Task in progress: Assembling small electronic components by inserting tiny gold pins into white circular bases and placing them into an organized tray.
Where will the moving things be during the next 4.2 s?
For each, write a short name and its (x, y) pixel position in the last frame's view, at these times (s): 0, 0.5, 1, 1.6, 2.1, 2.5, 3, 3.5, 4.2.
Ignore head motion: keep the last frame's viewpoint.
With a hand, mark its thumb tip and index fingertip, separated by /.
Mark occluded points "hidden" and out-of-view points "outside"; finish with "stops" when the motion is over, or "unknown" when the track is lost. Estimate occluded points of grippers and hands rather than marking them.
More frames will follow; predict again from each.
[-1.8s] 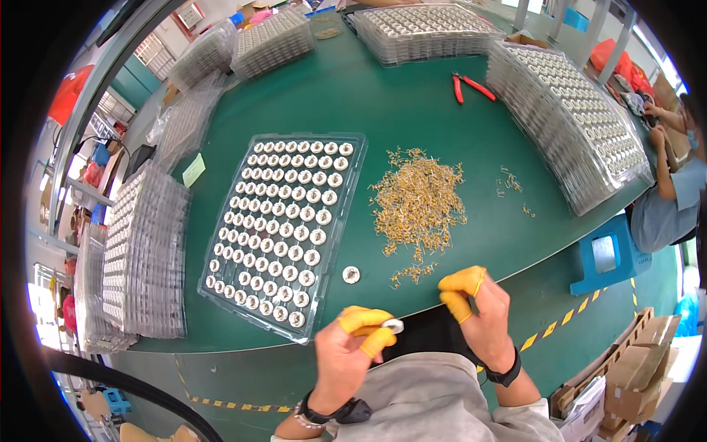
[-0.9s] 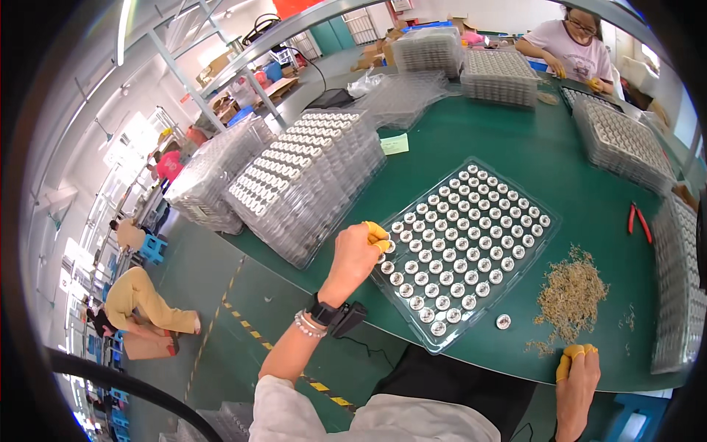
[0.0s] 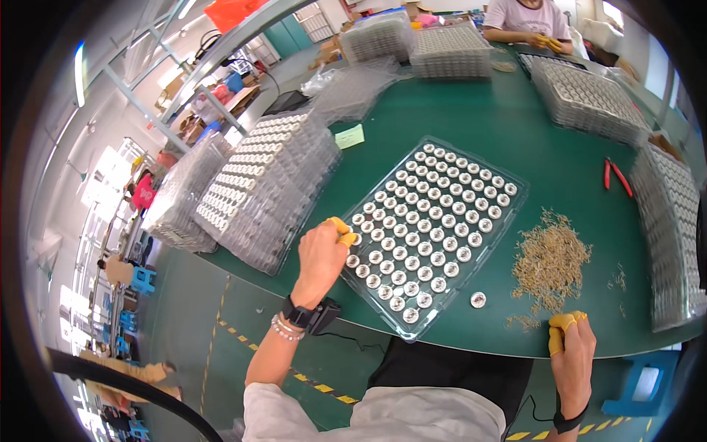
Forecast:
white circular base: (356, 239) hidden hidden hidden hidden hidden hidden (379, 240) (379, 240)
white circular base: (376, 257) (365, 255) (420, 295) (506, 353) (510, 355) (503, 352) (506, 354) stops
left hand: (346, 236)/(342, 233) (355, 254)/(355, 246) (363, 261)/(358, 246) (496, 351)/(503, 342) (502, 354)/(505, 346) (497, 351)/(494, 340) (499, 353)/(498, 343) (504, 362)/(508, 352) (502, 363)/(505, 352)
right hand: (557, 332)/(559, 326) (559, 326)/(566, 319) (544, 317)/(554, 317) (531, 346)/(539, 337) (509, 353)/(520, 346) (507, 353)/(521, 346) (505, 356)/(518, 350) (519, 359)/(526, 354) (517, 358)/(522, 355)

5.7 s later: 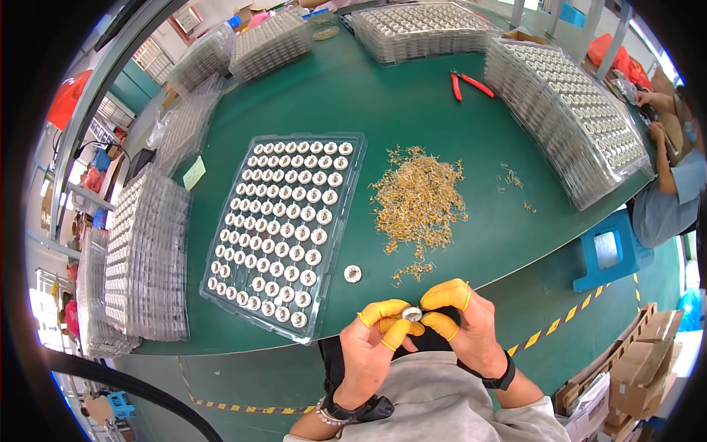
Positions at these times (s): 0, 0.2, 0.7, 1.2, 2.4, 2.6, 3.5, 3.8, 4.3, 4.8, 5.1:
white circular base: (412, 315) (393, 311) (396, 310) (423, 318) (417, 323) (417, 323) (228, 285) (235, 275) hidden hidden hidden
white circular base: (258, 284) (258, 284) (258, 284) (258, 284) (258, 284) (258, 284) (258, 284) (258, 284) (258, 284) (258, 284) (242, 290)
left hand: (407, 322)/(405, 304) (386, 312)/(395, 296) (389, 310)/(398, 295) (419, 321)/(419, 307) (416, 329)/(414, 316) (418, 331)/(415, 318) (228, 288)/(224, 281) (235, 274)/(229, 269) (239, 280)/(233, 275) (260, 287)/(257, 276) (241, 294)/(234, 287)
right hand: (424, 316)/(432, 305) (444, 276)/(446, 266) (455, 273)/(461, 269) (437, 314)/(442, 305) (426, 325)/(431, 316) (429, 326)/(428, 316) (452, 275)/(456, 269) (457, 272)/(462, 265) (461, 272)/(458, 262) (464, 270)/(460, 258) (451, 271)/(453, 257)

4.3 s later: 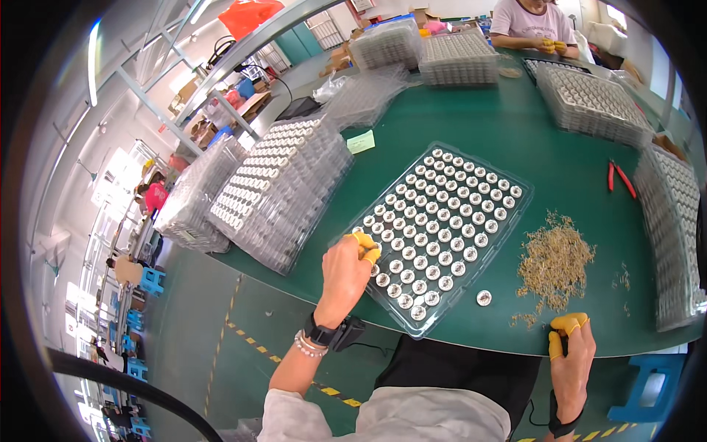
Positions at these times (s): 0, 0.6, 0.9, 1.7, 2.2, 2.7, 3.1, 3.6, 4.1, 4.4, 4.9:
white circular base: (395, 266) (395, 266) (381, 263) (516, 351) (520, 359) (521, 358) (521, 358) (521, 357) (512, 340) (510, 339) (518, 355)
left hand: (374, 254)/(369, 246) (391, 269)/(393, 258) (370, 266)/(368, 257) (498, 347)/(503, 338) (509, 364)/(516, 351) (510, 363)/(514, 352) (510, 362)/(514, 352) (508, 365)/(513, 353) (500, 342)/(510, 331) (498, 338)/(509, 329) (508, 353)/(515, 342)
right hand: (556, 338)/(559, 328) (560, 337)/(564, 325) (550, 333)/(559, 322) (532, 351)/(538, 343) (528, 361)/(533, 356) (523, 359)/(528, 356) (521, 360)/(531, 357) (515, 364)/(529, 355) (542, 333)/(549, 322) (545, 344)/(548, 334) (535, 350)/(541, 342)

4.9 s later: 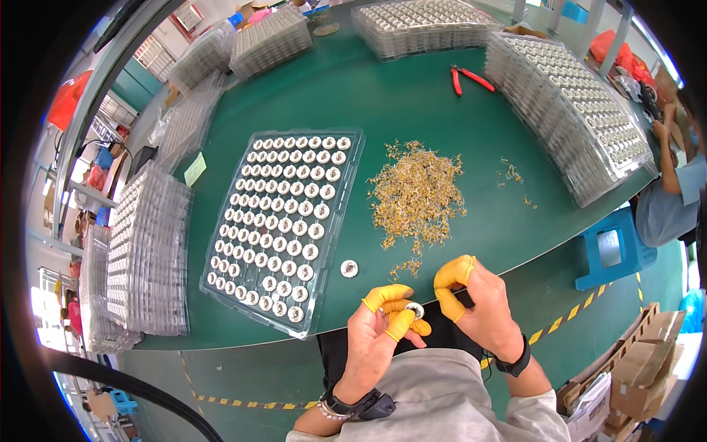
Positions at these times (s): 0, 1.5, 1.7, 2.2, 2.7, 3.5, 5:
white circular base: (414, 312) (407, 314) (319, 315) (247, 274) (249, 274) (243, 275) (243, 275)
left hand: (409, 310)/(412, 295) (402, 320)/(401, 308) (313, 316)/(314, 304) (241, 277)/(235, 271) (244, 275)/(236, 275) (349, 281)/(340, 265) (254, 294)/(246, 286)
right hand: (439, 292)/(440, 282) (420, 311)/(425, 295) (426, 282)/(432, 270) (431, 271)/(435, 261) (430, 270)/(434, 263) (445, 270)/(449, 264) (448, 274)/(452, 266)

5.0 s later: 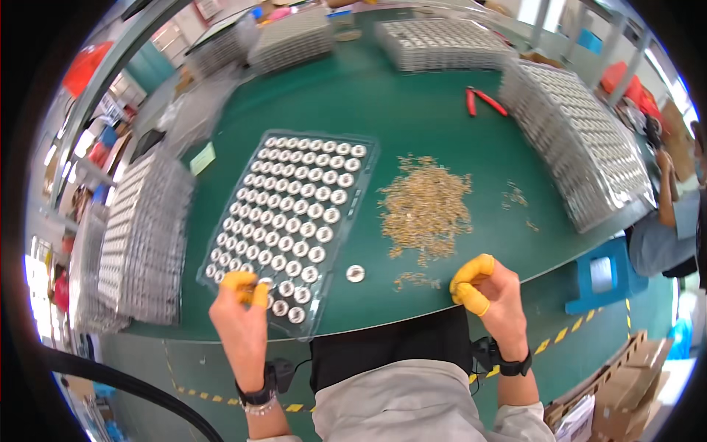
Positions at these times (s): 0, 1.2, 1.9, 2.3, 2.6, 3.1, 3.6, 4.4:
white circular base: (266, 284) (417, 322) (418, 320) (397, 313) (392, 312) (398, 313) (407, 322) (408, 323)
left hand: (260, 289)/(252, 280) (411, 325)/(414, 312) (414, 328)/(414, 313) (393, 317)/(398, 302) (384, 311)/(396, 298) (396, 314)/(405, 301) (407, 324)/(410, 311) (405, 326)/(412, 313)
right hand: (455, 288)/(459, 281) (429, 316)/(433, 311) (422, 323)/(431, 313) (444, 299)/(448, 287) (443, 286)/(448, 281) (467, 276)/(471, 267) (474, 271)/(468, 263) (458, 285)/(467, 279)

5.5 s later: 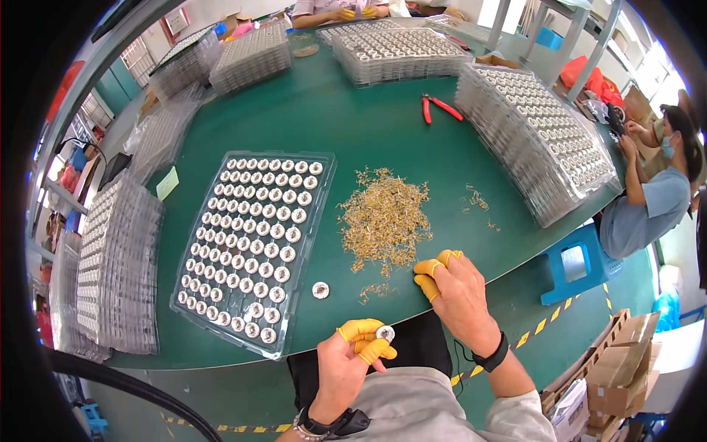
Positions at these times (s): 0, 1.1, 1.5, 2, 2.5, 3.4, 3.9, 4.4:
white circular base: (384, 334) (384, 333) (383, 338) (364, 328) (376, 333) (391, 334) (317, 330) (233, 295)
left hand: (384, 340)/(383, 326) (386, 342)/(385, 328) (383, 341)/(381, 329) (358, 327)/(367, 314) (373, 331)/(379, 320) (389, 342)/(384, 325) (311, 333)/(309, 320) (228, 297)/(222, 291)
right hand: (421, 281)/(426, 272) (396, 330)/(395, 327) (398, 335)/(401, 321) (404, 293)/(408, 286) (408, 298)/(410, 294) (400, 330)/(404, 323) (416, 309)/(420, 304) (413, 301)/(418, 295)

